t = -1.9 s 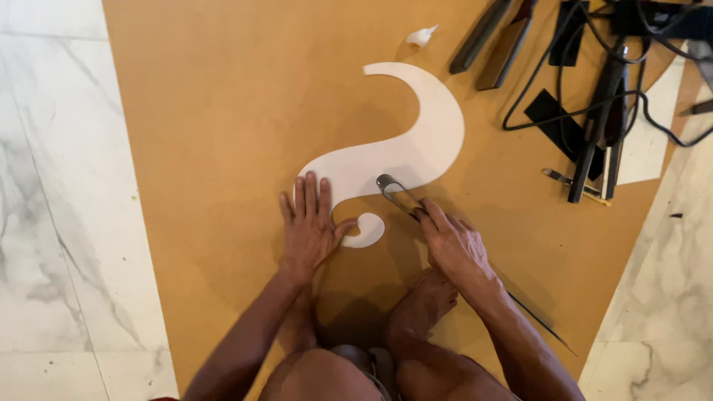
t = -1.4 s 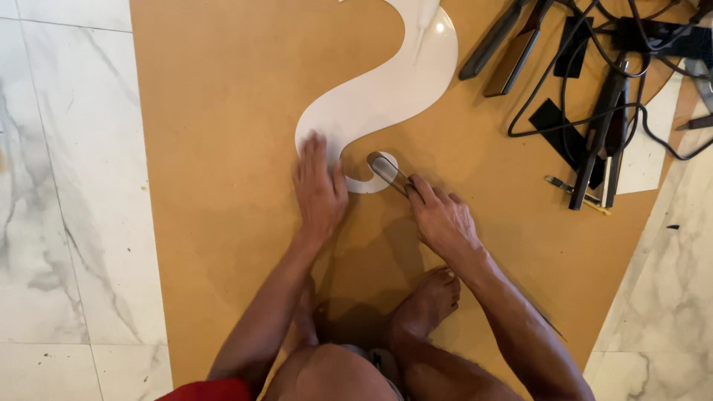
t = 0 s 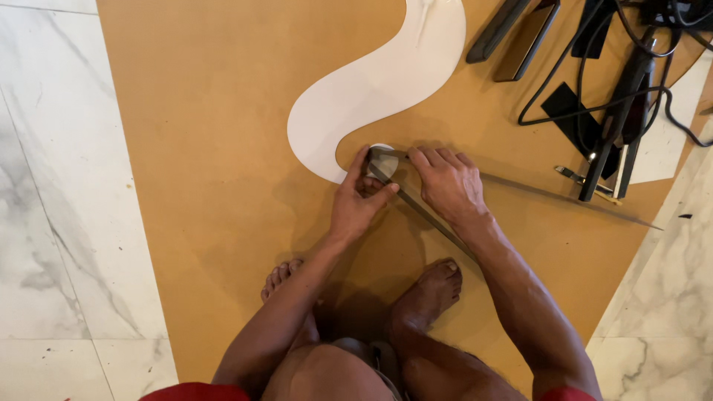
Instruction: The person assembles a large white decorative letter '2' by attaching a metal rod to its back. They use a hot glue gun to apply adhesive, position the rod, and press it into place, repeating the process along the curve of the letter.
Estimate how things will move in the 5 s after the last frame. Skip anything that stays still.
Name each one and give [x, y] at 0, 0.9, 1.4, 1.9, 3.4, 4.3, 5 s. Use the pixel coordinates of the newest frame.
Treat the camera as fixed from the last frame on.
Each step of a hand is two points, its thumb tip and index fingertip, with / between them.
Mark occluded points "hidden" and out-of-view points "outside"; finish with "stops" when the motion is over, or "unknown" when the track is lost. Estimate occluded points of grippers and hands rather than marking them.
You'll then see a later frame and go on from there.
left hand: [394, 186]/[362, 150] [371, 154]/[371, 146] [369, 156]/[370, 146] [367, 155]/[369, 145] [368, 157]/[345, 135] [372, 161]/[348, 136] [368, 156]/[359, 122]
right hand: [422, 162]/[412, 158] [409, 155]/[399, 149] [405, 154]/[394, 147] stops

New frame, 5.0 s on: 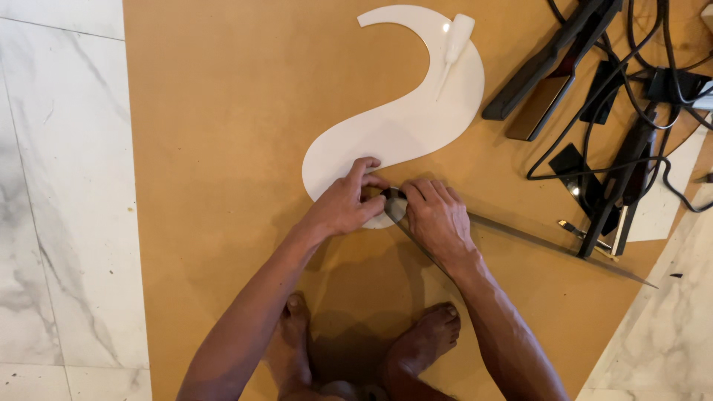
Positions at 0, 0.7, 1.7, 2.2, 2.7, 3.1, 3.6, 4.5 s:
left hand: [382, 202]/[374, 166] [371, 202]/[368, 173] [382, 203]/[385, 190] [386, 201]/[385, 191] [375, 208]/[373, 179] [372, 230]/[361, 181] [377, 234]/[357, 186] unknown

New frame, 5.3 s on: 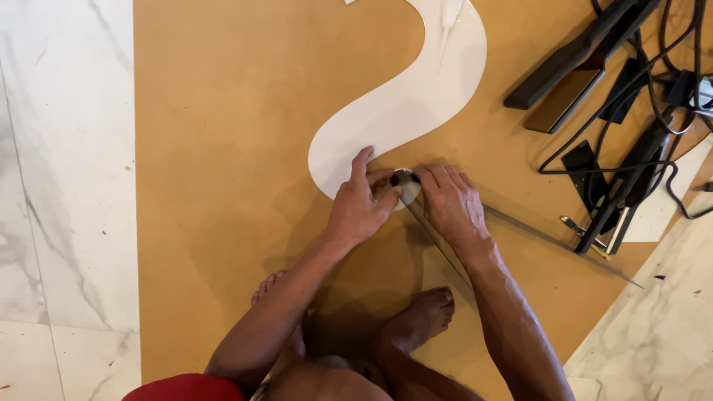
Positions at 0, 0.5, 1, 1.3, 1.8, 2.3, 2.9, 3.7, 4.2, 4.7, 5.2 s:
left hand: [399, 191]/[369, 148] [395, 191]/[369, 154] [396, 190]/[368, 153] [400, 184]/[379, 144] [397, 184]/[381, 147] [397, 183]/[383, 147] [398, 182]/[384, 145] [391, 188]/[383, 167] [385, 201]/[390, 178] [387, 201]/[390, 178] [387, 211]/[389, 179]
right hand: [425, 182]/[417, 173] [427, 179]/[415, 170] [427, 177]/[416, 172] [427, 178]/[417, 172] [423, 178]/[417, 173] [400, 223]/[416, 207] [416, 214]/[417, 211] [418, 215]/[420, 216] [418, 215]/[418, 211] [420, 217]/[419, 212] [417, 214]/[419, 217]

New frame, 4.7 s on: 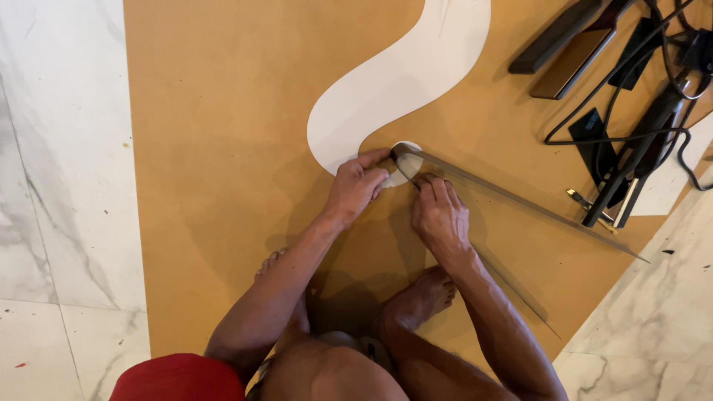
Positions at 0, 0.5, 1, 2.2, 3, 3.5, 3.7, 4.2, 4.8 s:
small white glue bottle: hidden hidden hidden hidden hidden hidden hidden [448, 2] [458, 191]
left hand: [388, 176]/[391, 153] [388, 187]/[390, 155] [396, 187]/[387, 155] [405, 175]/[391, 162] stops
right hand: [422, 193]/[421, 188] [419, 190]/[421, 193] [418, 191]/[420, 192] [419, 192]/[421, 193] [453, 175]/[445, 163] [461, 15]/outside [453, 4]/outside [453, 18]/[441, 9] [442, 196]/[442, 188]

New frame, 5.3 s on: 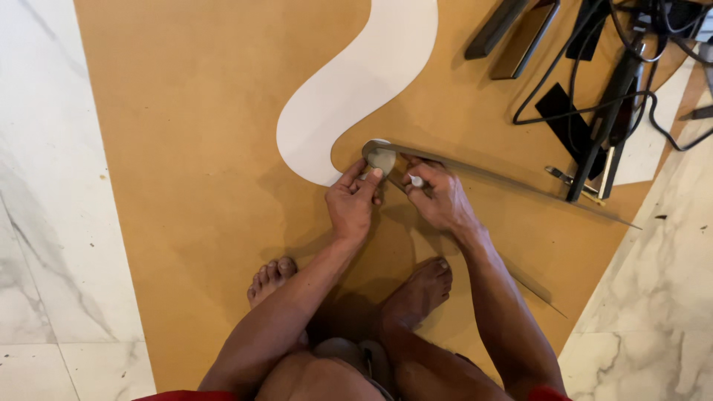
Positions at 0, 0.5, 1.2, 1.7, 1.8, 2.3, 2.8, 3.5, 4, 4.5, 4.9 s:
small white glue bottle: [416, 180] [423, 186] [430, 185] [425, 185] [413, 179] [395, 170] [392, 170] [443, 184] [436, 185] [418, 177] [418, 178]
left hand: [379, 171]/[364, 161] [378, 172]/[364, 162] [378, 174]/[358, 169] [380, 172]/[362, 164] [380, 172]/[364, 164] [382, 171]/[369, 163] [382, 171]/[370, 162] [379, 174]/[361, 178] stops
right hand: [409, 190]/[406, 180] [414, 196]/[409, 181] [425, 195]/[424, 178] [417, 192]/[421, 176] [409, 190]/[409, 173] [393, 184]/[389, 170] [386, 178]/[381, 169] [437, 198]/[437, 178] [439, 193]/[442, 179] [422, 183]/[424, 172] [423, 185]/[425, 174]

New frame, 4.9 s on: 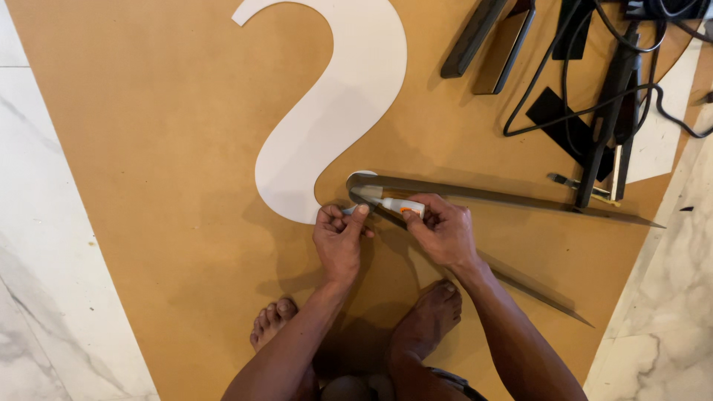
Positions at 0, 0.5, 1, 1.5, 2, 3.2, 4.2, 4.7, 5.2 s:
small white glue bottle: [404, 207] [404, 205] [403, 204] [455, 198] [404, 140] [281, 71] stops
left hand: [363, 208]/[343, 215] [362, 207]/[343, 214] [362, 208]/[342, 215] [362, 208]/[342, 216] [362, 206]/[343, 215] [364, 205]/[345, 214] [363, 206]/[342, 188] stops
right hand: [410, 215]/[410, 203] [408, 211]/[408, 199] [407, 209]/[407, 200] [448, 212]/[450, 196] [390, 150]/[391, 129] [380, 202]/[365, 178] [377, 180]/[368, 176] stops

